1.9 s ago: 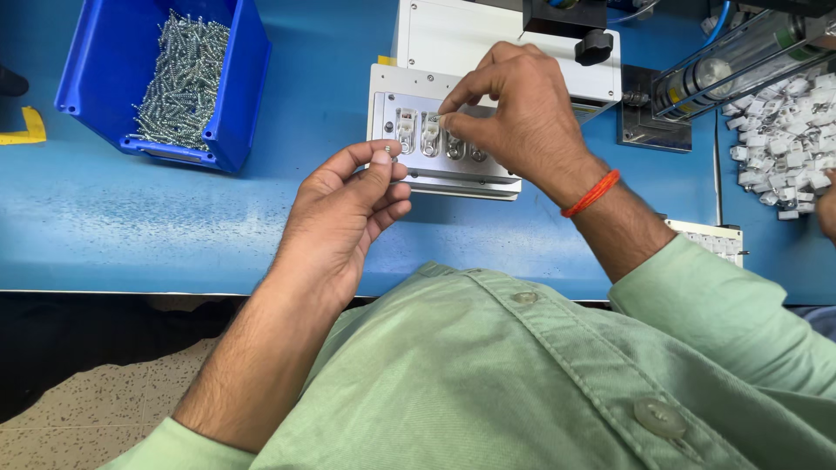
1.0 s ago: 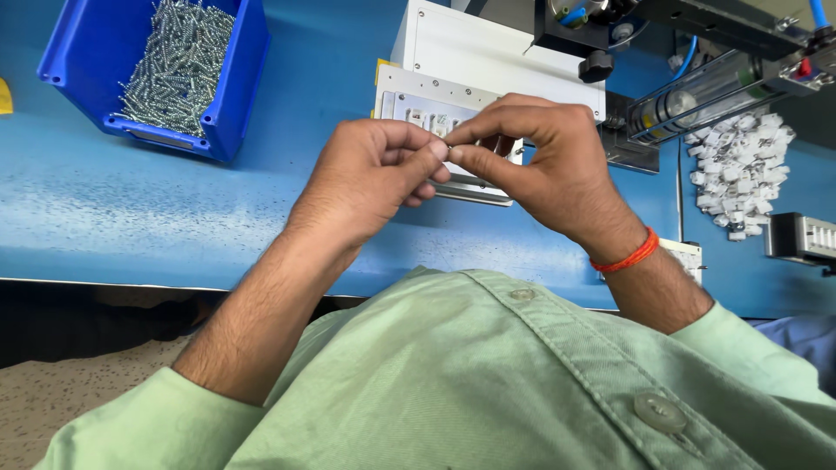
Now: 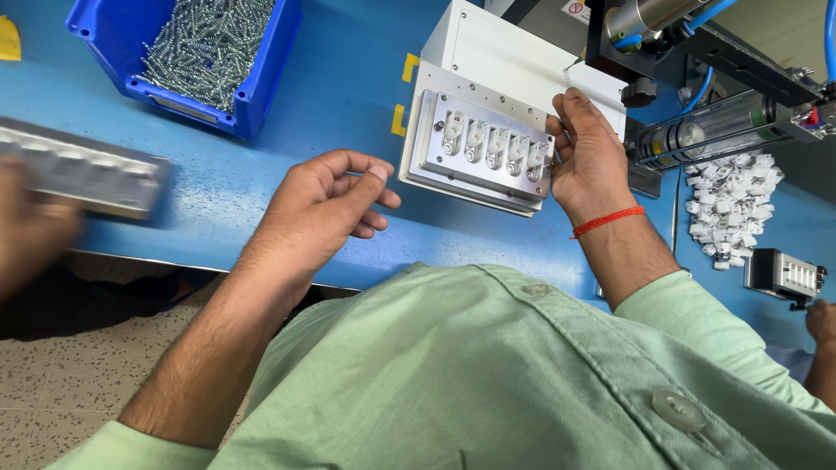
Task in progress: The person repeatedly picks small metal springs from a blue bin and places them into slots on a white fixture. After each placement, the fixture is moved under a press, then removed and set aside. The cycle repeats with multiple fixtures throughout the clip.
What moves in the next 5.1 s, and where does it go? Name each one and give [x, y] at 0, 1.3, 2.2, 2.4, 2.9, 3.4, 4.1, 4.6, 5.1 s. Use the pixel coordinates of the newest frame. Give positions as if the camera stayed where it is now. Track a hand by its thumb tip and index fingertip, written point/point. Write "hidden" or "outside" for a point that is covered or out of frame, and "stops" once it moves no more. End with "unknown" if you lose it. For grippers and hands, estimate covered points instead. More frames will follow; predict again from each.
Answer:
metal five-slot fixture loaded with parts: [491, 146] [491, 146] [491, 146] [491, 146] [491, 146] [491, 146] [485, 148] [315, 7] outside
left hand: [382, 170]/[391, 178] [387, 178]/[394, 186] [384, 179]/[391, 183] [385, 177]/[393, 185] [383, 182]/[390, 191] [369, 185]/[376, 196] [354, 190]/[362, 195] [286, 240]/[294, 243] [200, 317]/[211, 310]
right hand: [570, 97]/[569, 96] [565, 106]/[560, 112] [561, 92]/[557, 97] [553, 99]/[551, 98] [508, 119]/[514, 121] [480, 124]/[484, 124] [473, 194]/[479, 102] [341, 90]/[367, 20] unknown

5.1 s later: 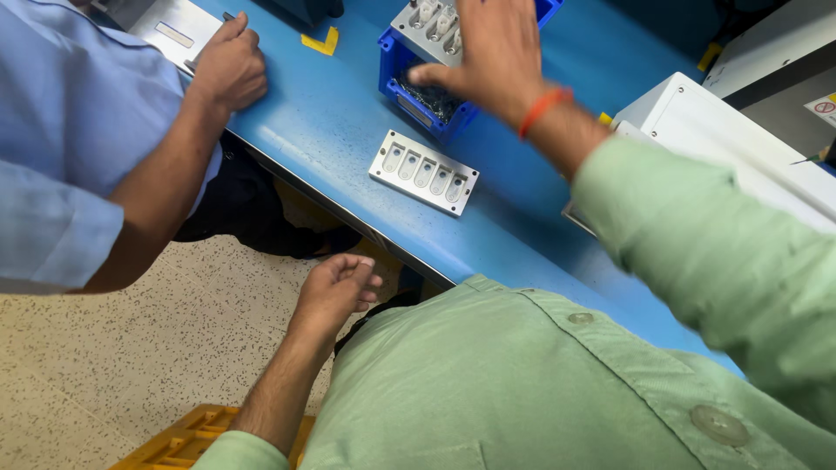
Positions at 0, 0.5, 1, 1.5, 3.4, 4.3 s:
metal five-slot fixture loaded with parts: [488, 51] [447, 41] [447, 41] [447, 41] [447, 41] hidden
metal five-slot fixture loaded with parts: outside outside outside outside [667, 198] [667, 198]
empty white five-slot plate: [423, 172] [430, 173] [779, 336] outside stops
left hand: [368, 265]/[374, 265] [376, 255]/[379, 261] [433, 246]/[435, 250] [505, 231]/[499, 221] [465, 218]/[460, 217] [425, 80]/[426, 66]

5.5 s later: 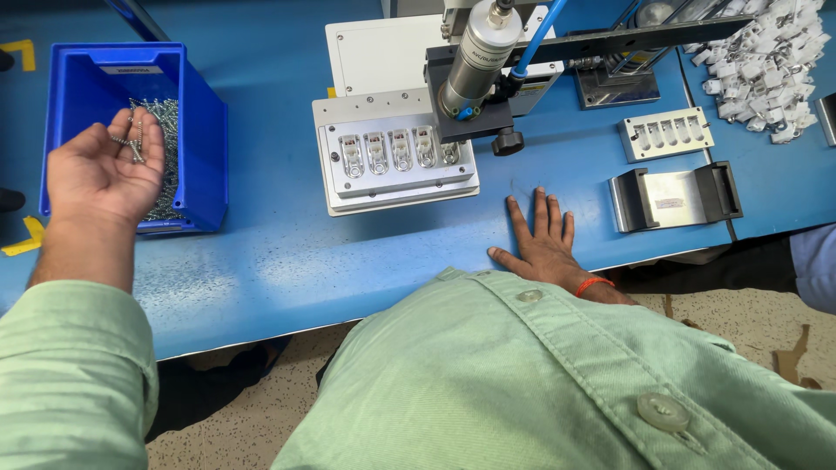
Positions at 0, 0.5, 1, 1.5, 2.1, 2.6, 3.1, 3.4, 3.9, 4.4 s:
handful of small metal springs: [133, 144] [127, 134] [424, 160] [449, 160] [449, 196] [444, 192] [444, 202] [454, 200] [501, 204] [497, 213]
small metal spring: hidden hidden [457, 157] [480, 158] [559, 97] [512, 122] hidden hidden hidden hidden
left hand: [95, 124]/[128, 111] [124, 118]/[134, 98] [443, 161]/[459, 124] [471, 163]/[483, 122] [445, 153]/[461, 144] [445, 191]/[461, 176] [444, 207]/[453, 201] [450, 206]/[461, 200] [499, 197]/[511, 194] [491, 202]/[504, 194]
right hand: [494, 254]/[511, 202] [519, 264]/[516, 223] [483, 161]/[481, 127] [497, 165]/[493, 147] [580, 99]/[580, 100] [528, 117]/[533, 112] [505, 131]/[506, 124] [513, 124]/[509, 107] [518, 199]/[503, 178] [512, 201]/[515, 187]

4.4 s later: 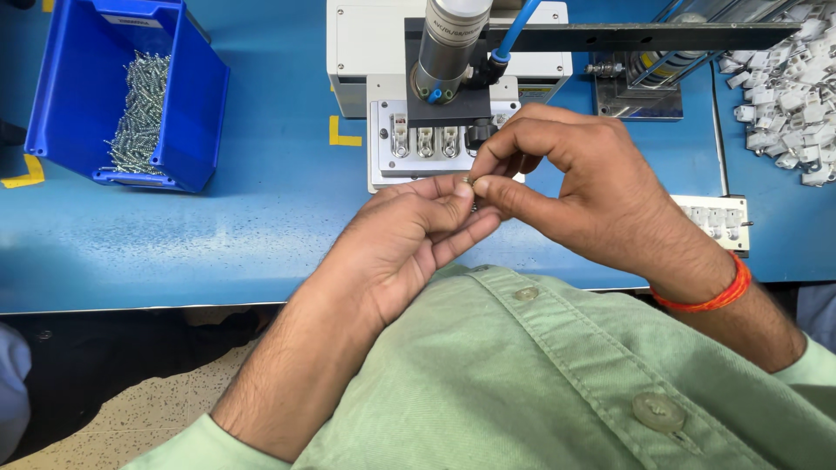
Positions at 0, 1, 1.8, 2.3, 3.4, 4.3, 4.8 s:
handful of small metal springs: [472, 202] [439, 178] [423, 208] [415, 225] hidden [279, 119] [265, 142]
left hand: [465, 189]/[483, 184] [438, 185]/[458, 179] [493, 183]/[495, 183] [416, 230]/[436, 202] [436, 178]/[439, 154] [292, 123]/[308, 113] [270, 153]/[297, 142]
right hand: [482, 189]/[487, 175] [498, 111]/[497, 103] [530, 169]/[520, 159] [509, 127]/[504, 115] [449, 170]/[451, 157] [378, 102]/[381, 99] [353, 138]/[354, 117]

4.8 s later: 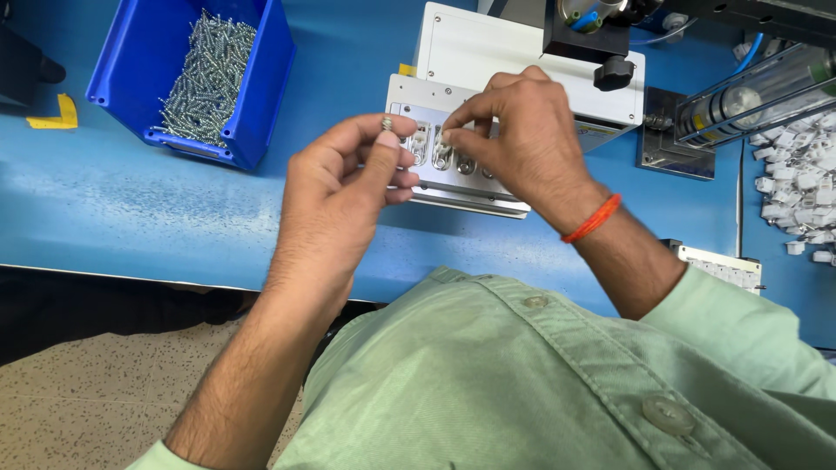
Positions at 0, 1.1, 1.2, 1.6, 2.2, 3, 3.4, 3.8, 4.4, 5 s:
metal five-slot fixture loaded with parts: [462, 151] [462, 151] [462, 151] [462, 151] [463, 113] [192, 38] hidden hidden hidden hidden
metal five-slot fixture loaded with parts: [721, 270] [721, 270] [721, 270] [721, 270] [721, 270] [721, 270] [721, 270] [721, 270] [717, 270] [483, 141]
empty white five-slot plate: hidden [276, 208] [276, 208] [276, 208] [276, 208] [276, 208] [294, 202] [562, 197] [690, 206] [690, 206]
handful of small metal springs: [388, 124] [448, 164] [437, 167] [375, 183] [301, 238] [246, 291] [273, 288] hidden hidden hidden
left hand: [396, 136]/[415, 130] [451, 172]/[468, 186] [435, 175]/[455, 185] [379, 192]/[400, 195] [304, 239]/[313, 228] [251, 289]/[264, 276] [262, 275]/[277, 267] [323, 223]/[329, 235] [385, 179]/[380, 191] [393, 156]/[416, 200]
right hand: [447, 136]/[451, 116] [458, 111]/[459, 111] [451, 118]/[454, 116] [432, 131]/[433, 113] [453, 174]/[451, 78] [199, 95]/[193, 26] [330, 236]/[306, 195] [595, 229]/[570, 198] [713, 302]/[718, 248] [497, 195]/[504, 110]

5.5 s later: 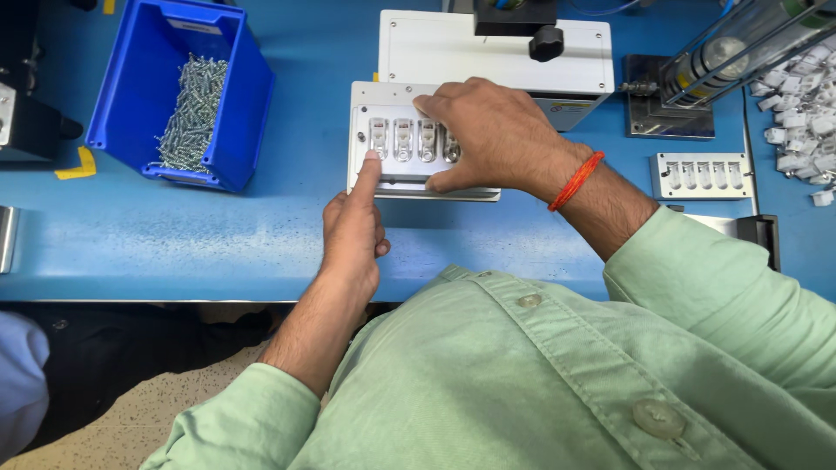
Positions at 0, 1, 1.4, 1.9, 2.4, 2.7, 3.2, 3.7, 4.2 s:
handful of small metal springs: hidden hidden hidden hidden [154, 81] [182, 100] [174, 90] [174, 77] [143, 64]
left hand: [372, 154]/[376, 195] [242, 210]/[260, 216] [166, 86]/[166, 96] [209, 108]/[203, 102] [143, 76]/[146, 67] [162, 87]/[178, 77] [164, 81]/[158, 56] [167, 69]/[166, 66] [155, 64]/[159, 48]
right hand: [441, 191]/[432, 102] outside [513, 244]/[532, 192] [506, 250]/[526, 200] stops

